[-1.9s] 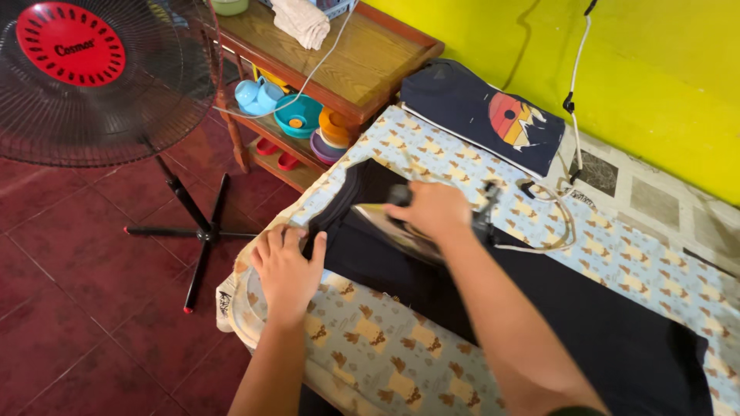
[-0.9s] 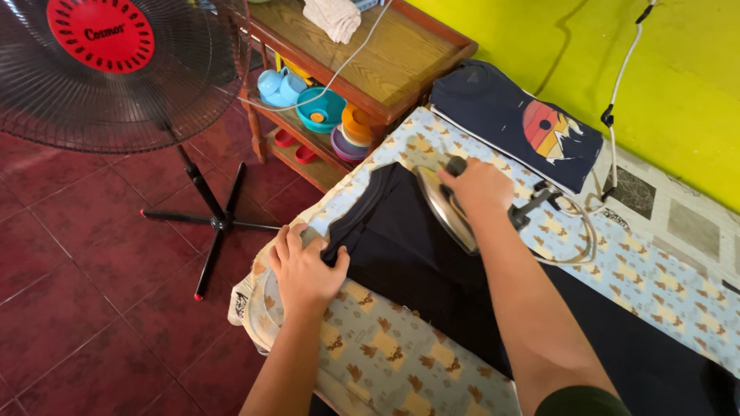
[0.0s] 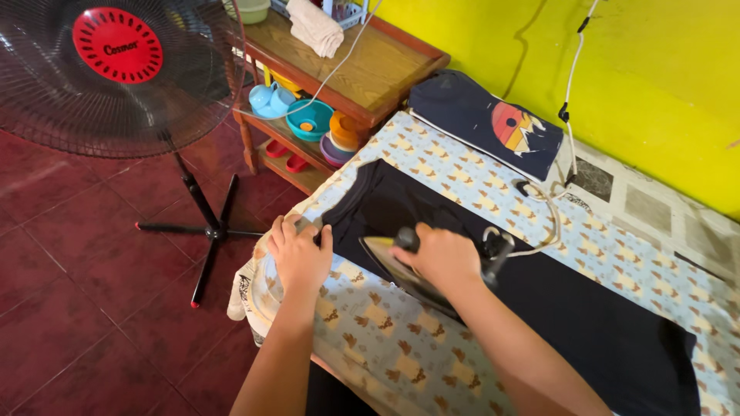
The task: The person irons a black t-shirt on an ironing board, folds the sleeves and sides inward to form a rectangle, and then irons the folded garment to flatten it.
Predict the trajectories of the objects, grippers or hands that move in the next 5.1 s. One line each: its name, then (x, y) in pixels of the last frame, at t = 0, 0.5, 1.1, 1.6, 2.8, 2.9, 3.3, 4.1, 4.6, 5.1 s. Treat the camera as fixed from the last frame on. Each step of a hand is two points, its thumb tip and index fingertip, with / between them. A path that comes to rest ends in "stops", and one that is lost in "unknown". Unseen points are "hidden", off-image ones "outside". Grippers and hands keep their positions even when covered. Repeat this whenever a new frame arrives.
gray clothes iron: (428, 275) (538, 353) (532, 335) (689, 399) (715, 290) stops
black t-shirt with chest logo: (509, 283) (509, 283) (509, 283) (509, 283) (509, 283) (509, 283) (509, 283) (496, 284) (419, 248) (412, 248)
left hand: (328, 229)/(317, 234) (363, 236)/(347, 214) (438, 261)/(432, 233) (544, 311)/(535, 273) outside outside/(659, 404) (572, 335)/(556, 290) (596, 333)/(580, 300) (386, 194)/(417, 190) (353, 184)/(379, 175)
right hand: (390, 251)/(426, 244) (500, 315)/(539, 306) (495, 298)/(534, 305) (663, 338)/(711, 365) outside outside/(731, 305) (654, 369)/(713, 395) (695, 317)/(681, 311) (490, 220)/(492, 214) (461, 255)/(484, 240)

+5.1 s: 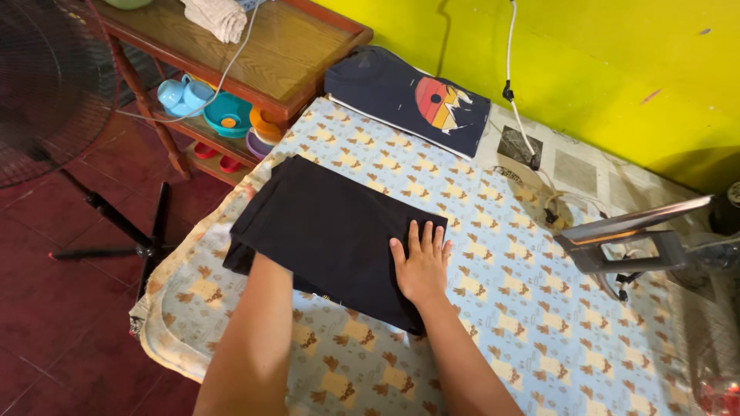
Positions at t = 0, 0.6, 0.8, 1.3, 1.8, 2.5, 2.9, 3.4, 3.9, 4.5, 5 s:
black t-shirt with chest logo: (341, 243) (339, 242) (344, 244) (344, 244) (340, 245) (438, 275) (431, 276) stops
left hand: (264, 183)/(295, 168) (267, 199)/(278, 166) (271, 178)/(260, 155) (347, 224)/(325, 185) (432, 341)/(414, 321) (543, 399)/(531, 392) (495, 293)/(488, 258) (443, 260)/(413, 235) (439, 241)/(424, 204) (496, 281)/(485, 250) (432, 240)/(419, 206)
right hand: (393, 241)/(417, 221) (398, 240)/(421, 222) (406, 238)/(429, 219) (428, 232)/(449, 217) (430, 225)/(442, 237) (539, 252)/(551, 250) (486, 287)/(517, 269) (505, 262)/(518, 248) (488, 263)/(506, 244) (487, 265)/(499, 244) (510, 261)/(539, 257)

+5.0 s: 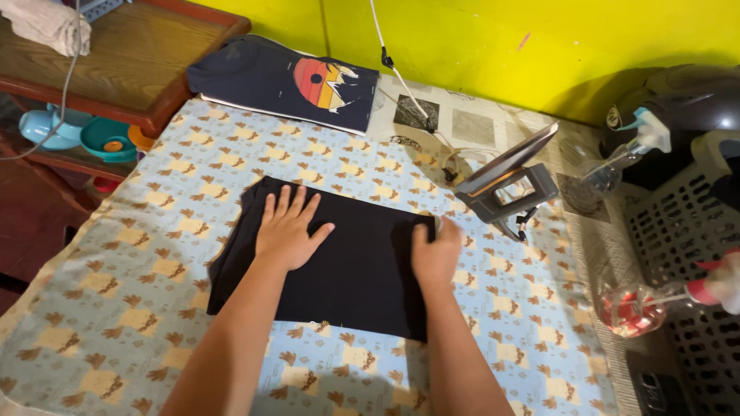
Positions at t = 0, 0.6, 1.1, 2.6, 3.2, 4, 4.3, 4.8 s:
gray clothes iron: (509, 183) (502, 180) (361, 228) (336, 338) (469, 271) (532, 271) stops
black t-shirt with chest logo: (326, 259) (326, 259) (326, 259) (326, 259) (326, 259) (326, 259) (341, 254) (386, 187)
left hand: (331, 225)/(315, 192) (270, 268)/(236, 238) (255, 262)/(224, 239) (206, 262)/(201, 240) (346, 268)/(325, 228) (422, 230)/(418, 207) (419, 208)/(414, 198) (311, 95)/(245, 124)
right hand: (419, 227)/(447, 217) (502, 156)/(520, 151) (323, 222)/(341, 192) (301, 329)/(325, 301) (441, 230)/(472, 228) (423, 301)/(452, 295) (424, 302)/(441, 291) (533, 186)/(545, 178)

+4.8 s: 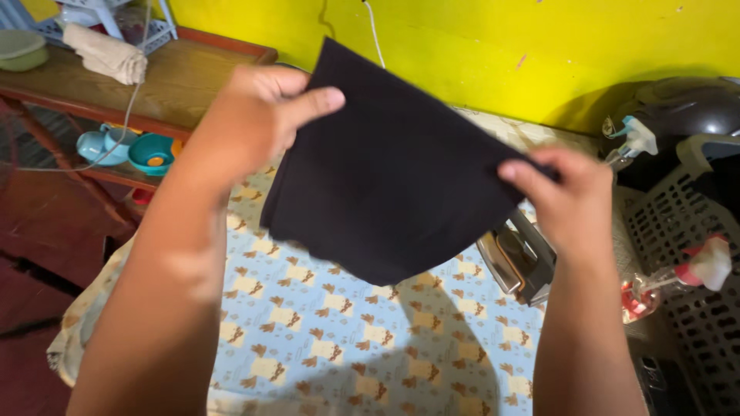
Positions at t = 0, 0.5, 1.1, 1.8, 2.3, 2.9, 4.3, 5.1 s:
gray clothes iron: (517, 257) (517, 257) (509, 249) (435, 268) (351, 266) (333, 211) (424, 318) (438, 220)
black t-shirt with chest logo: (387, 173) (380, 132) (370, 239) stops
left hand: (330, 99)/(280, 121) (303, 111)/(312, 103) (353, 303)/(358, 286) (356, 308)/(331, 270) (308, 309)/(299, 308) (303, 315)/(299, 311) (322, 283)/(314, 264) (375, 256)/(357, 224)
right hand: (504, 171)/(514, 166) (471, 123)/(474, 119) (492, 222)/(512, 205) (415, 243)/(439, 237) (330, 239)/(356, 232) (325, 176)/(344, 174) (403, 302)/(429, 281) (419, 204)/(445, 196)

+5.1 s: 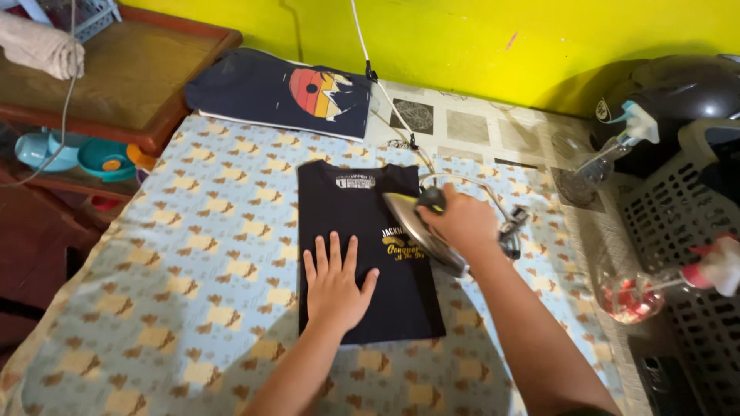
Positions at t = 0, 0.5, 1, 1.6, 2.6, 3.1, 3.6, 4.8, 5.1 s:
gray clothes iron: (442, 231) (479, 197) (432, 201) (430, 181) (415, 182) (380, 194) (425, 224) (523, 281) (455, 267)
left hand: (374, 271)/(351, 236) (373, 271)/(351, 236) (375, 271)/(351, 237) (354, 263)/(319, 235) (292, 244)/(260, 224) (290, 243)/(260, 227) (278, 242)/(258, 225) (383, 297)/(362, 253) (383, 298)/(362, 253)
right hand: (418, 210)/(445, 200) (456, 178)/(484, 168) (410, 173)/(438, 165) (397, 158)/(429, 151) (388, 167)/(410, 157) (352, 189)/(375, 171) (395, 206)/(431, 197) (486, 256)/(518, 253) (432, 230)/(467, 235)

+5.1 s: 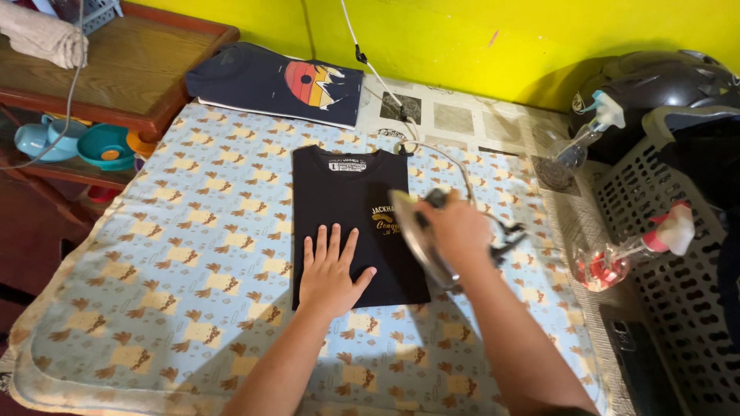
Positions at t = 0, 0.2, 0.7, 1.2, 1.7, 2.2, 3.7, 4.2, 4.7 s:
gray clothes iron: (439, 240) (428, 242) (476, 212) (443, 179) (375, 173) (361, 190) (536, 198) stops
left hand: (373, 269)/(353, 229) (373, 270)/(353, 230) (373, 268)/(351, 228) (371, 267)/(346, 225) (352, 251)/(322, 217) (343, 257)/(321, 228) (365, 304)/(334, 252) (337, 298)/(351, 272) (382, 310)/(383, 306)
right hand: (417, 205)/(450, 211) (400, 209)/(435, 210) (448, 184)/(483, 184) (418, 156)/(448, 150) (343, 162)/(367, 150) (326, 177)/(355, 161) (558, 224)/(551, 235) (401, 268)/(448, 254) (427, 273)/(429, 268)

